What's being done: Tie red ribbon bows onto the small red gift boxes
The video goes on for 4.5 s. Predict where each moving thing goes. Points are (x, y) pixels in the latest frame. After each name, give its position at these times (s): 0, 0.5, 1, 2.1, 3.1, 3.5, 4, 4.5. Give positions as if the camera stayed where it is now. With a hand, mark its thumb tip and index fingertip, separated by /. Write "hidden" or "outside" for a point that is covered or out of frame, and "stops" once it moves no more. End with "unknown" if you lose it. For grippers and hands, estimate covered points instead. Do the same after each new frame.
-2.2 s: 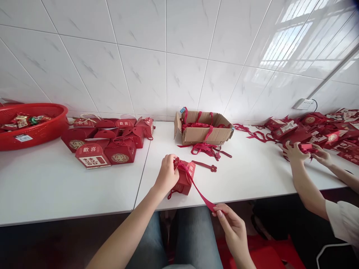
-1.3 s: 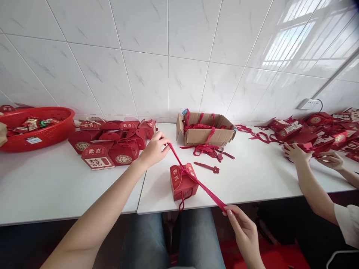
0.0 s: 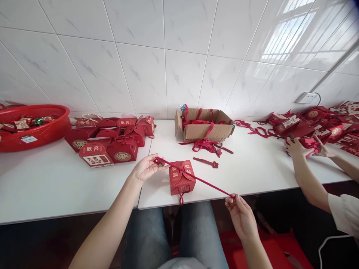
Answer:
left hand: (158, 156)/(159, 156) (158, 154)/(158, 154) (176, 175)/(169, 172) (176, 168)/(178, 169) (177, 173)/(175, 178) (177, 172)/(183, 167) (179, 170)/(181, 161) (186, 159)/(189, 161)
right hand: (237, 196)/(233, 198) (237, 199)/(233, 200) (227, 178)/(224, 185) (191, 181)/(198, 182) (199, 174)/(202, 181) (196, 172)/(189, 169) (199, 166)/(193, 162) (195, 167)/(194, 164)

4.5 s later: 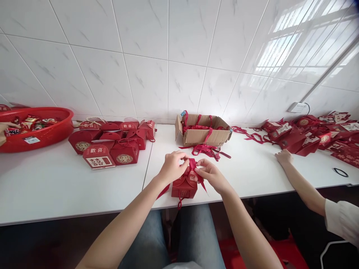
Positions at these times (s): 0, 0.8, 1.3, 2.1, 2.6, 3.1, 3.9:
left hand: (188, 160)/(190, 162) (186, 163)/(188, 160) (186, 166)/(184, 164) (173, 168)/(171, 169) (174, 170)/(175, 170) (184, 152)/(186, 147) (183, 171)/(182, 171)
right hand: (196, 168)/(195, 166) (189, 173)/(189, 178) (188, 171)/(185, 171) (188, 172)/(185, 175) (187, 173)/(184, 173) (186, 170)/(186, 179) (187, 171)/(189, 168)

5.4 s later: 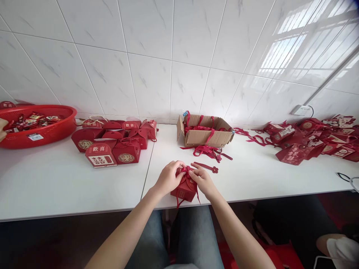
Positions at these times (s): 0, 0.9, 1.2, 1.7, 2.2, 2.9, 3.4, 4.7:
small red gift box: (185, 185) (185, 179) stops
left hand: (183, 172)/(185, 170) (184, 170)/(187, 168) (182, 168)/(186, 168) (182, 168)/(185, 169) (182, 168)/(186, 169) (181, 168)/(184, 171) (180, 167)/(183, 168) (177, 165)/(181, 167)
right hand: (189, 171)/(188, 180) (188, 175)/(185, 170) (190, 177)/(188, 170) (196, 166)/(192, 158) (199, 166)/(194, 158) (191, 169)/(182, 174) (191, 169)/(183, 175) (194, 162)/(195, 169)

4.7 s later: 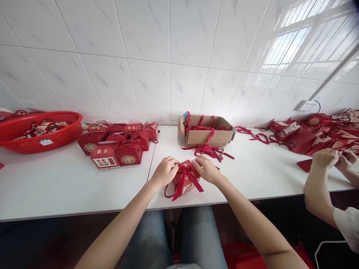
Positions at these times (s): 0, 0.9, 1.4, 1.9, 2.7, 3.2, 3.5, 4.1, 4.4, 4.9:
left hand: (177, 165)/(180, 167) (180, 166)/(180, 166) (179, 166)/(180, 165) (178, 165)/(179, 165) (176, 166)/(177, 166) (175, 167)/(174, 164) (179, 169)/(179, 172) (183, 168)/(183, 169) (174, 164)/(178, 163) (184, 167)/(185, 164)
right hand: (193, 162)/(195, 169) (189, 166)/(190, 168) (192, 171)/(182, 172) (194, 173)/(181, 174) (194, 172)/(182, 171) (194, 167)/(185, 164) (193, 164)/(187, 161) (186, 170)/(183, 167) (186, 166)/(189, 171) (188, 165)/(190, 170)

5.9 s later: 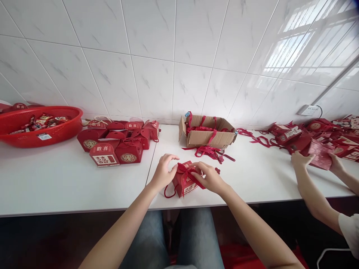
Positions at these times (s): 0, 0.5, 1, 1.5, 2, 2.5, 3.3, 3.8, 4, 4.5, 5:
red satin ribbon: (186, 170) (187, 173) (182, 171) (186, 167) (188, 167) (188, 169) (188, 169) (192, 169) stops
left hand: (176, 165)/(180, 161) (185, 172)/(182, 180) (145, 161)/(147, 165) (148, 156)/(148, 158) (153, 151)/(153, 153) (153, 157)/(152, 160) (161, 163)/(157, 156) (189, 172)/(192, 171) (192, 172)/(193, 169) (188, 163)/(191, 162) (189, 161)/(191, 161)
right hand: (194, 173)/(189, 168) (192, 178)/(197, 179) (215, 170)/(218, 174) (225, 172)/(228, 177) (228, 170)/(230, 174) (225, 178)/(228, 181) (215, 176)/(210, 165) (205, 171)/(210, 173) (206, 161)/(209, 164) (202, 181)/(206, 182) (195, 165)/(195, 162)

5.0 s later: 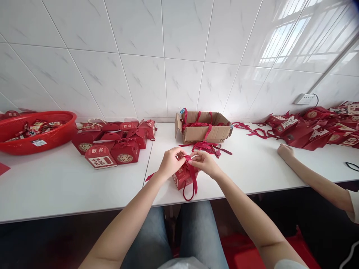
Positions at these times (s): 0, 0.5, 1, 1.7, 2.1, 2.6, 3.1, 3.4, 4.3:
red satin ribbon: (188, 163) (187, 164) (186, 163) (184, 163) stops
left hand: (184, 157)/(186, 157) (184, 157)/(185, 157) (187, 158)/(185, 159) (181, 160)/(178, 155) (175, 164)/(167, 167) (184, 152)/(183, 156) (177, 161)/(177, 162) (176, 162)/(177, 162) (179, 164)/(180, 164)
right hand: (189, 161)/(190, 158) (185, 163)/(184, 165) (185, 162)/(184, 163) (184, 162)/(184, 162) (185, 163)/(183, 165) (181, 166)/(184, 172) (179, 163)/(182, 161) (180, 163)/(179, 162) (184, 165)/(181, 167)

